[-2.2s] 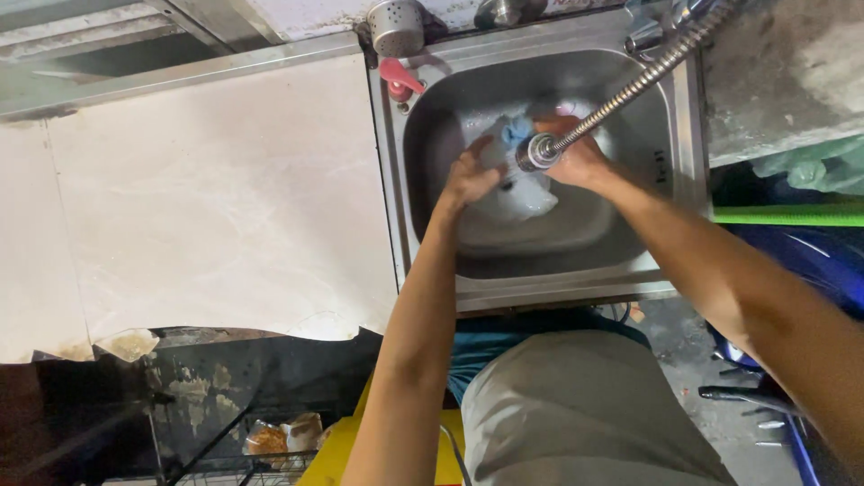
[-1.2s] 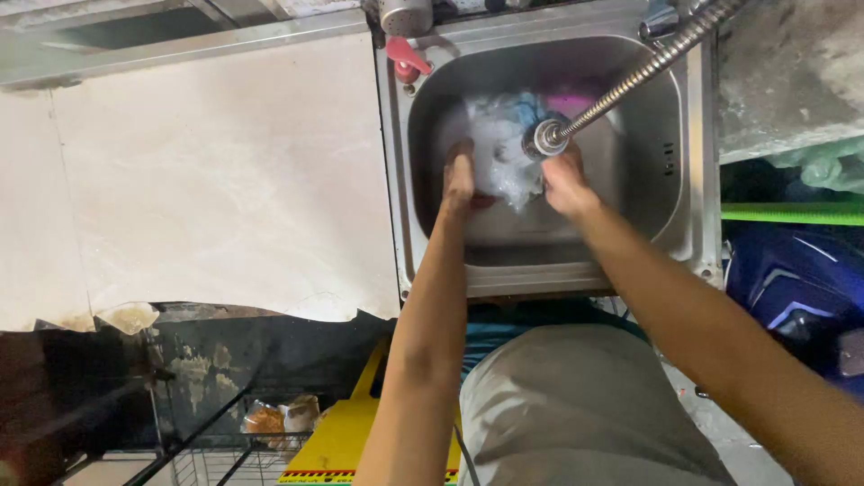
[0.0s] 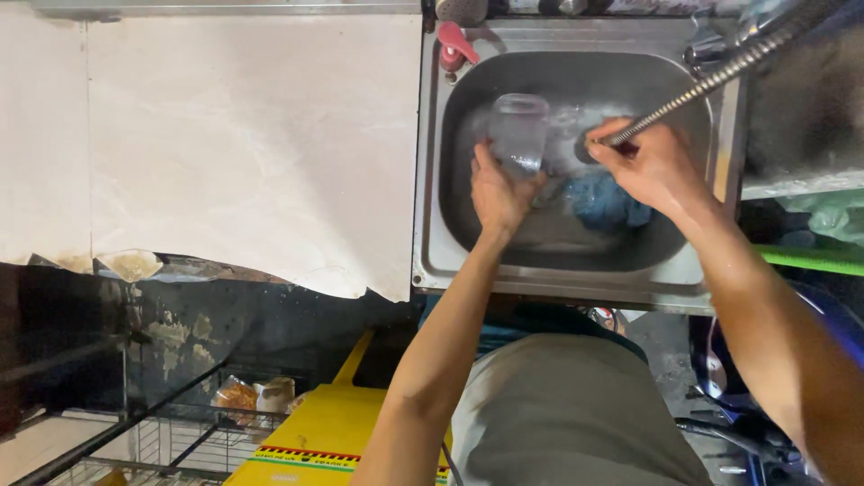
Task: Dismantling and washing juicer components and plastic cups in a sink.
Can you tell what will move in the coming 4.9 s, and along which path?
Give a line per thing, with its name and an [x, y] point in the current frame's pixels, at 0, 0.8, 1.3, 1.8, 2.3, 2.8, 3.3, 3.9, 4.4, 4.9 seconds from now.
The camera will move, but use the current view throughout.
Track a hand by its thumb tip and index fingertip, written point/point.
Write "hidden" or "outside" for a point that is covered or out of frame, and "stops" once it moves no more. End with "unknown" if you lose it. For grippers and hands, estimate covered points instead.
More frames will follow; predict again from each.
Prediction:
clear plastic container: [518, 135] [518, 156] [509, 149] [503, 144] [511, 152] [511, 143] [536, 131] [515, 135] [522, 106] [14, 328]
blue cloth: [605, 200] [605, 200] [581, 195] [555, 155] [560, 148] [543, 135] [611, 210] stops
flexible metal faucet sprayer: [594, 146] [551, 135] [570, 121] [570, 121] [570, 121] [570, 121] [570, 121] [567, 152] [643, 117] [643, 117]
left hand: [542, 174]/[489, 137] [502, 165]/[508, 173] [488, 165]/[489, 165] [479, 162]/[476, 174] [471, 166]/[476, 174] [478, 154]/[473, 161] [520, 143]/[490, 147] [522, 157]/[477, 145] [533, 185]/[521, 118] [109, 311]/outside
right hand: [591, 152]/[591, 139] [565, 147]/[561, 136] [585, 222]/[586, 175] [537, 135]/[536, 125] [563, 122]/[562, 121] [538, 149]/[539, 129] [579, 160]/[584, 108] [568, 150]/[563, 131] [670, 52]/[676, 8] unknown

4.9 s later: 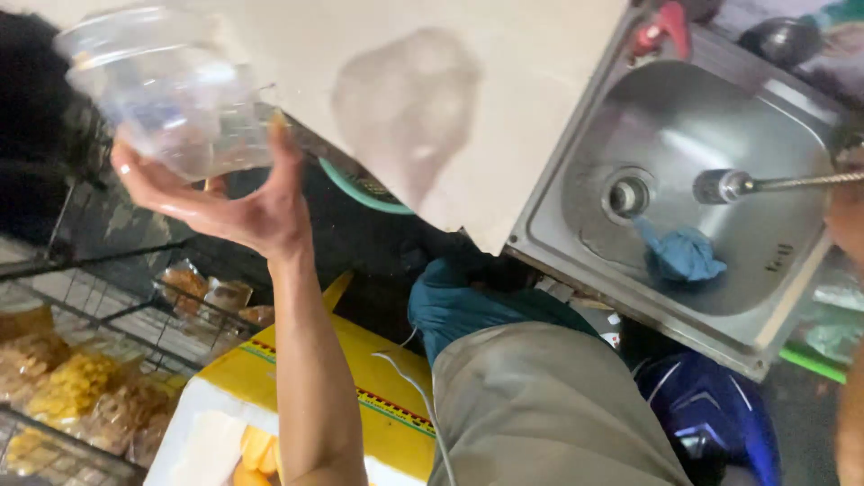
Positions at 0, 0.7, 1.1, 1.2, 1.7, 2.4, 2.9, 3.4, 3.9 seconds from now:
clear plastic container: [169, 94] [288, 152] [304, 126] stops
left hand: [280, 127]/[135, 151] [363, 162]/[321, 140] [359, 136]/[349, 105] [358, 136]/[342, 106] [62, 159]/[81, 157] outside outside outside outside

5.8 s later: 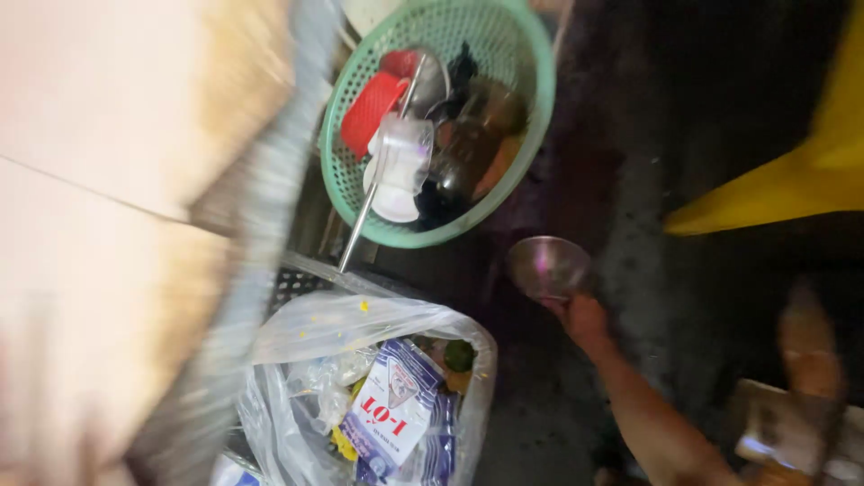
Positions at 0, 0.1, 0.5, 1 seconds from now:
small steel bowl: [548, 267] [602, 257] [482, 66] [476, 50]
right hand: [546, 310]/[558, 301] [584, 296]/[601, 296] [537, 99]/[476, 142] [526, 167]/[505, 166]

